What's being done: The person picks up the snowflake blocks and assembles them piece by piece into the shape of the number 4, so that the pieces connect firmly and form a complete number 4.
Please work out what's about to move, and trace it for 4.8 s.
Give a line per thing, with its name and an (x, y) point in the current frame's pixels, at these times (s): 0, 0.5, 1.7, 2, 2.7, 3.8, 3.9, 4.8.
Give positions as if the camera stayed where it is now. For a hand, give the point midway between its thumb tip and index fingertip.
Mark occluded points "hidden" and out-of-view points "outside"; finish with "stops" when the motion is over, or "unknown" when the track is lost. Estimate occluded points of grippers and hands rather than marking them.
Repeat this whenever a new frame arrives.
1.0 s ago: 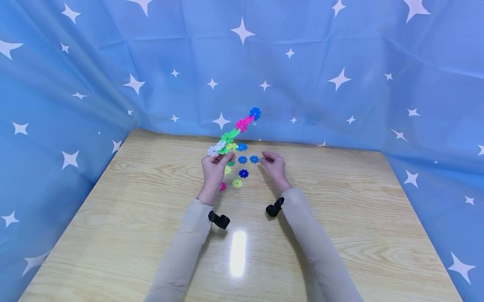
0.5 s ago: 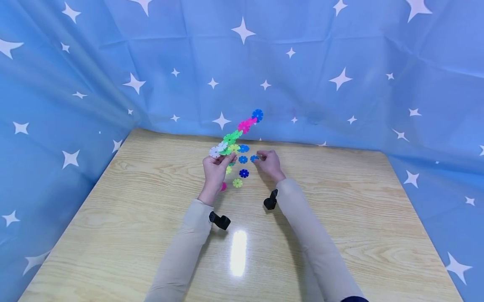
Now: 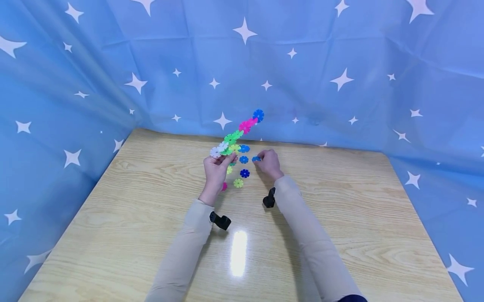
blue snowflake block: (256, 159) (256, 159) (256, 147) (255, 147) (254, 151) (254, 150) (255, 150) (249, 149)
left hand: (240, 152) (240, 151) (240, 153) (241, 153) (242, 156) (243, 154) (243, 153) (253, 153)
right hand: (262, 159) (263, 158) (265, 147) (264, 148) (264, 153) (263, 151) (263, 151) (258, 148)

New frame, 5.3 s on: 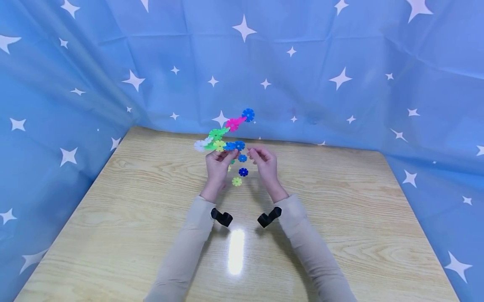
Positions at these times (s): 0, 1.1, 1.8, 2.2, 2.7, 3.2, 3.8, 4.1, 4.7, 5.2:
dark blue snowflake block: (244, 172) (244, 172) (247, 172) (247, 165) (250, 148) stops
right hand: (256, 149) (249, 174) (252, 174) (254, 162) (259, 146) (256, 144) (256, 141) (254, 142) stops

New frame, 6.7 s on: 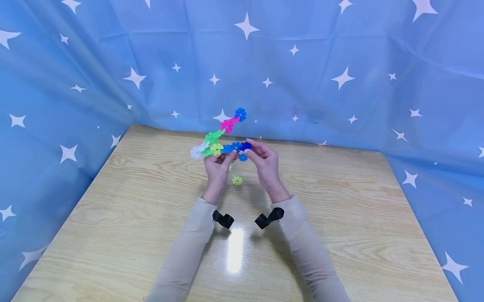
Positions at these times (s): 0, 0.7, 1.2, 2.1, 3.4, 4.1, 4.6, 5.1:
blue snowflake block: (243, 157) (243, 157) (242, 155) (248, 157) (254, 145) stops
right hand: (252, 145) (251, 150) (248, 154) (255, 154) (263, 144) (260, 148) (261, 149) (263, 144)

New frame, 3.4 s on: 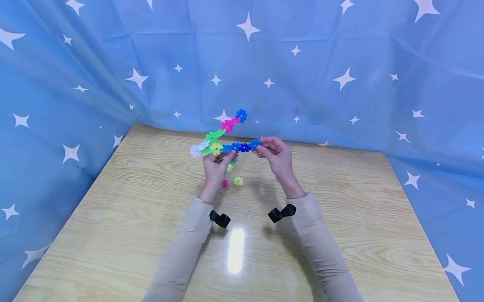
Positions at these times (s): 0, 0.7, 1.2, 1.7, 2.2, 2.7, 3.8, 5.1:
blue snowflake block: (255, 145) (252, 147) (253, 147) (254, 144) (254, 144) (255, 141) (247, 140) (245, 142)
right hand: (265, 144) (261, 148) (262, 149) (264, 144) (262, 144) (264, 140) (258, 139) (245, 184)

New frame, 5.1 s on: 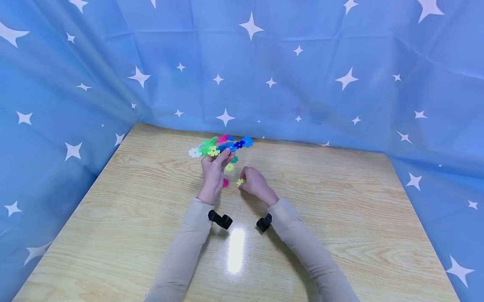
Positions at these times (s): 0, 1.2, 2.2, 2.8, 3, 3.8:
blue snowflake block: (247, 142) (251, 142) (249, 141) (250, 142) (250, 142) (238, 135)
yellow-green snowflake block: (240, 181) (243, 157) (240, 155) (240, 155) (241, 155) (229, 150)
right hand: (246, 184) (252, 160) (248, 160) (247, 161) (248, 161) (233, 177)

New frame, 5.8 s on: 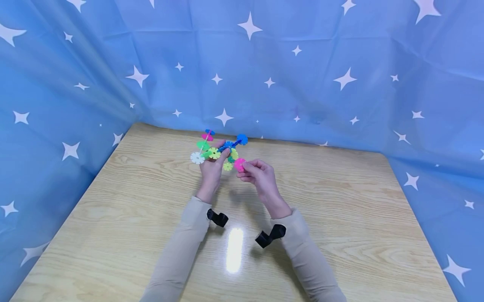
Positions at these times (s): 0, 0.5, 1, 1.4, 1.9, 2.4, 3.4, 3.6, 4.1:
dark blue snowflake block: (236, 143) (236, 143) (238, 143) (240, 140) (246, 143) stops
blue snowflake block: (242, 139) (241, 139) (244, 138) (247, 136) (254, 139) (252, 143) stops
pink snowflake block: (240, 164) (239, 163) (240, 164) (239, 162) (241, 162) (235, 160) stops
yellow-green snowflake block: (228, 166) (228, 166) (228, 166) (228, 166) (228, 166) (228, 166) (227, 166) (227, 167) (246, 155)
right hand: (249, 165) (248, 163) (248, 163) (248, 162) (248, 163) (246, 164) (235, 167) (234, 165) (248, 158)

